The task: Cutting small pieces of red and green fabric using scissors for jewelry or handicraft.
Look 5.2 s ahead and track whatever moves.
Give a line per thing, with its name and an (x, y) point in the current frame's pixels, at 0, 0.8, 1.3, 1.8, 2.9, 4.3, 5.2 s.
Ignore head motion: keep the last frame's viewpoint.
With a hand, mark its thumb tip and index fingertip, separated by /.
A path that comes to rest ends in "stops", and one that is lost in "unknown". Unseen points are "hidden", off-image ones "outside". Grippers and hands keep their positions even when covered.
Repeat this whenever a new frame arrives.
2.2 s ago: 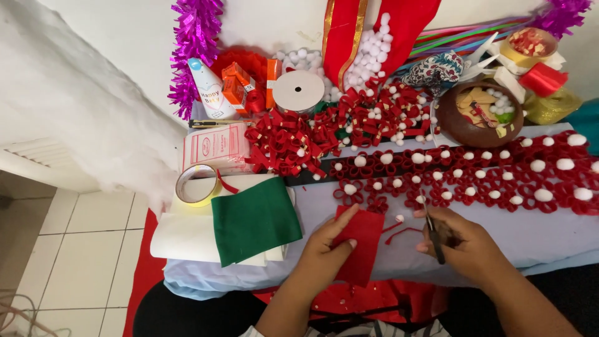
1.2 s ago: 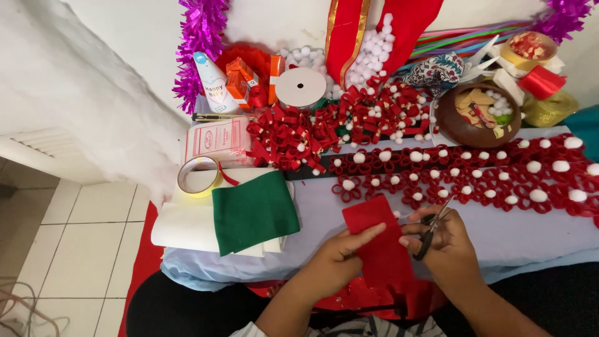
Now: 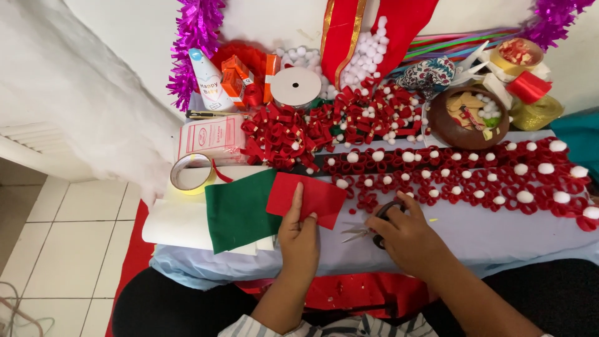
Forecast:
red felt rectangle: (307, 199) (317, 200) (331, 203) (331, 203) (357, 214) (357, 232) (339, 211)
black-handled scissors: (371, 230) (431, 220) (389, 248) (390, 246) (416, 221) (402, 238) (390, 243)
bunch of thin red felt trimmings: (393, 219) (410, 220) (426, 221) stops
left hand: (312, 213)/(297, 185) (323, 219)/(314, 186) (344, 225)/(327, 186) (343, 228)/(325, 184) (325, 223)/(310, 189) (338, 227)/(340, 227) (333, 214)/(339, 213)
right hand: (386, 229)/(370, 224) (427, 227)/(430, 195) (384, 267)/(374, 246) (384, 265)/(373, 244) (392, 229)/(409, 203) (383, 244)/(397, 220) (377, 259)/(379, 243)

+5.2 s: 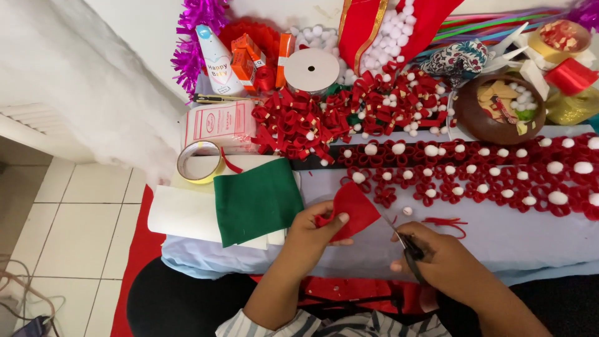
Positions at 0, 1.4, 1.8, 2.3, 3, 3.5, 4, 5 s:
red felt rectangle: (352, 212) (363, 222) (362, 221) (364, 221) (363, 218) (363, 222) (373, 231) (381, 244)
black-handled scissors: (405, 246) (400, 257) (399, 258) (398, 256) (398, 251) (398, 252) (400, 252) (404, 252)
left hand: (346, 214)/(352, 213) (359, 228)/(365, 212) (359, 227)/(366, 213) (360, 227)/(367, 214) (359, 225)/(363, 211) (361, 230)/(364, 213) (370, 238)/(375, 220) (379, 250)/(387, 232)
right hand: (391, 263)/(393, 245) (386, 275)/(390, 268) (384, 279)/(388, 270) (386, 275)/(389, 265) (385, 272)/(391, 264) (385, 273)/(391, 263) (386, 275)/(386, 257) (386, 273)/(384, 251)

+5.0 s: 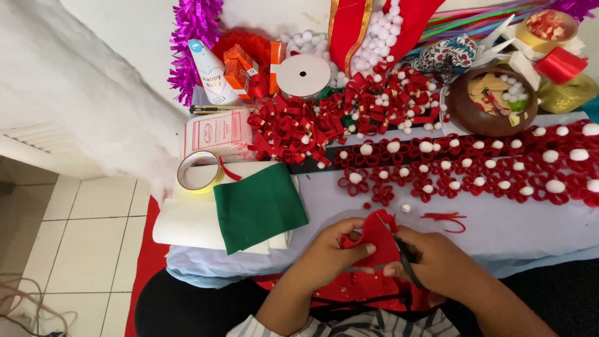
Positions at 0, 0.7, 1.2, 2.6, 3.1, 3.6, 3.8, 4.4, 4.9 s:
red felt rectangle: (376, 240) (378, 240) (377, 242) (335, 210) (359, 218) (363, 212) (354, 205) (389, 254) (365, 245)
black-handled scissors: (400, 246) (400, 245) (400, 246) (382, 245) (410, 224) (416, 223) (420, 222) (448, 235) (428, 247)
narrow red felt strip: hidden hidden hidden (368, 267) (361, 242) stops
left hand: (374, 246)/(381, 228) (376, 249)/(384, 231) (376, 248)/(383, 232) (334, 214)/(338, 203) (355, 229)/(350, 210) (356, 226)/(361, 219) (349, 218)/(360, 207) (383, 272)/(395, 262) (364, 237)/(371, 241)
right hand: (383, 268)/(381, 247) (384, 267)/(380, 240) (382, 268)/(387, 252) (372, 245)/(371, 234) (383, 238)/(391, 215) (391, 235)/(395, 216) (396, 234)/(397, 213) (413, 237)/(421, 224) (401, 251)/(404, 220)

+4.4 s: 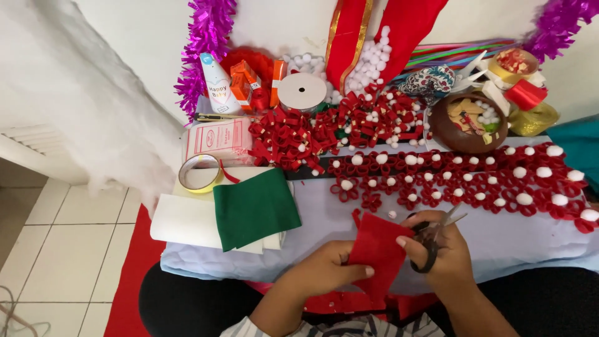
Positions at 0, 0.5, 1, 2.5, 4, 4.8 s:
red felt rectangle: (378, 253) (357, 243) (338, 227) (344, 230) (348, 232) (359, 240)
black-handled scissors: (432, 235) (415, 248) (391, 322) (394, 263) (390, 260) (392, 258)
left hand: (372, 269)/(384, 261) (356, 235)/(362, 241) (336, 220)/(343, 221) (331, 215)/(332, 237) (336, 217)/(330, 241) (350, 225)/(346, 249)
right hand: (401, 237)/(408, 225) (390, 252)/(393, 224) outside (392, 277)/(389, 256) stops

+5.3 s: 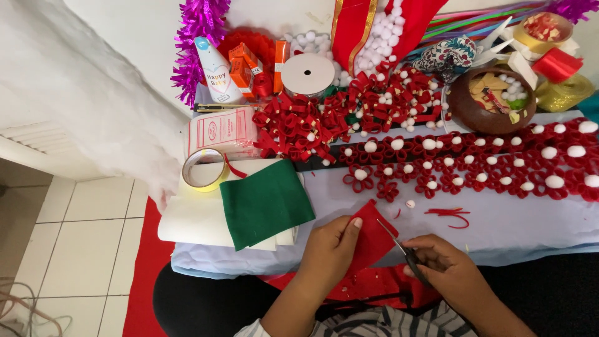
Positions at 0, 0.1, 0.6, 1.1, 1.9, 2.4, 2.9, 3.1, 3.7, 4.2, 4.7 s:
red felt rectangle: (371, 238) (371, 238) (380, 251) (384, 254) (382, 256) (383, 258) (383, 258) (378, 256) (352, 228) (361, 234) (361, 233)
black-handled scissors: (404, 251) (404, 251) (406, 251) (407, 250) (407, 251) (407, 251) (407, 251) (411, 248) (407, 263) stops
left hand: (358, 220)/(349, 244) (358, 221)/(350, 244) (370, 229)/(365, 253) (375, 232)/(369, 254) (372, 230)/(360, 253) (374, 234)/(361, 256) (374, 232)/(358, 255) (371, 230)/(356, 254) (342, 213)/(341, 234) (354, 220)/(362, 220) (352, 219)/(360, 222)
right hand: (407, 269)/(402, 247) (406, 269)/(402, 247) (405, 271)/(402, 246) (406, 269)/(404, 247) (406, 272)/(405, 247) (408, 269)/(406, 246) (408, 269)/(406, 246) (410, 266)/(408, 242) (402, 282)/(395, 258) (399, 275)/(392, 259) (400, 275)/(391, 258)

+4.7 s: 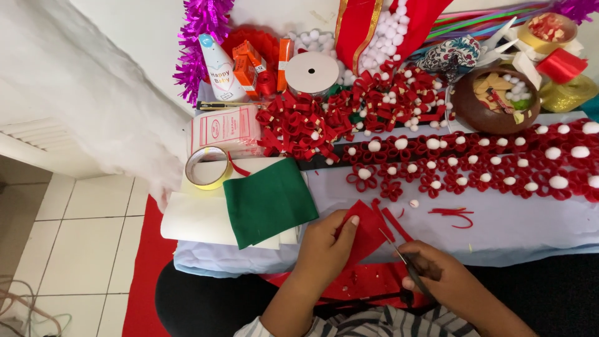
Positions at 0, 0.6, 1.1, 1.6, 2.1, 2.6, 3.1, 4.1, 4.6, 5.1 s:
red felt rectangle: (362, 233) (363, 234) (362, 232) (362, 233) (375, 243) (372, 240) (379, 254) (380, 259) (360, 235) (359, 235)
left hand: (353, 219)/(361, 222) (355, 219)/(362, 224) (353, 217)/(362, 221) (354, 218)/(362, 221) (366, 225)/(370, 236) (364, 225)/(370, 238) (373, 235)/(375, 252) (375, 237)/(362, 257) (354, 219)/(359, 231) (355, 221)/(363, 221)

